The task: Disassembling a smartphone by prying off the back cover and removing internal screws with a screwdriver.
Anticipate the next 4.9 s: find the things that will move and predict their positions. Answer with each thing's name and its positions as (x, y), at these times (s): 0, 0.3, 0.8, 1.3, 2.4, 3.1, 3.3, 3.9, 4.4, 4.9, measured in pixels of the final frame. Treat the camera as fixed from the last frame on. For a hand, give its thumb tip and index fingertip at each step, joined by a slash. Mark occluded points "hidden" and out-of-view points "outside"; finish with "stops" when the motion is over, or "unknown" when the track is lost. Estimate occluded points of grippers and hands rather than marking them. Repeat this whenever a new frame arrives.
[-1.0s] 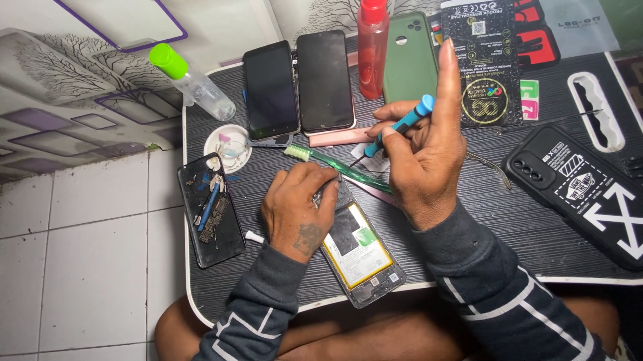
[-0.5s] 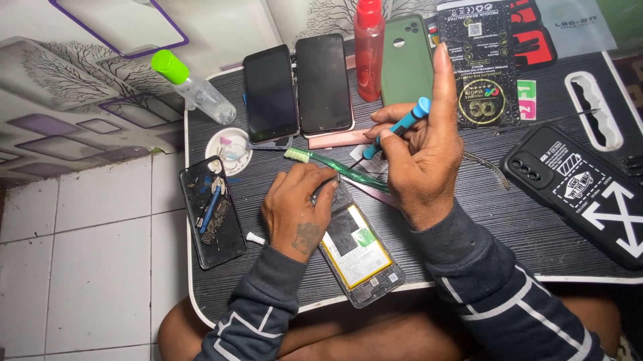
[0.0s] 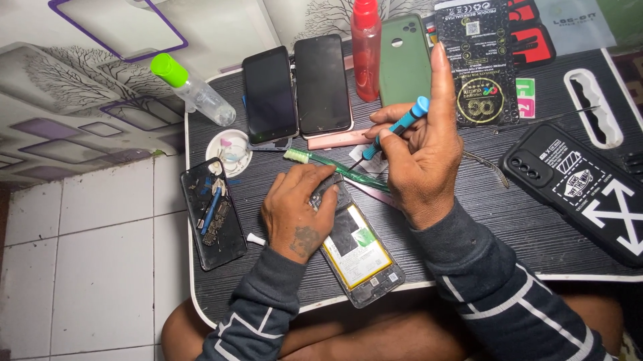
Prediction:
blue precision screwdriver: (393, 130) (392, 132) (379, 170) (387, 158) (389, 154) (394, 148) stops
left hand: (332, 186)/(334, 169) (333, 182)/(336, 176) (324, 178)/(330, 174) (332, 182)/(330, 170) (309, 173)/(331, 164) (313, 179)/(323, 170) (314, 178)/(315, 174) (331, 178)/(334, 181) (331, 185)/(338, 178) (334, 180)/(339, 171)
right hand: (385, 129)/(441, 53) (385, 131)/(438, 55) (372, 146)/(371, 82) (369, 191)/(370, 179) (369, 186)/(372, 174) (372, 173)/(373, 171) (368, 170)/(371, 172) (369, 166)/(373, 169) (369, 166)/(372, 169) (373, 168)/(370, 168)

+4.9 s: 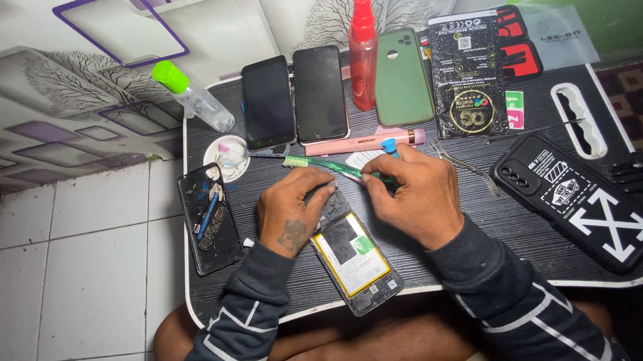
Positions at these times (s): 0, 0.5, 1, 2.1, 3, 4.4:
blue precision screwdriver: (393, 152) (410, 161) (409, 161) (410, 162) (397, 153) (376, 160)
right hand: (371, 173)/(368, 173) (409, 148)/(442, 79) (406, 151)/(442, 83) (407, 150)/(443, 82) (391, 154)/(460, 88) (369, 161)/(409, 103)

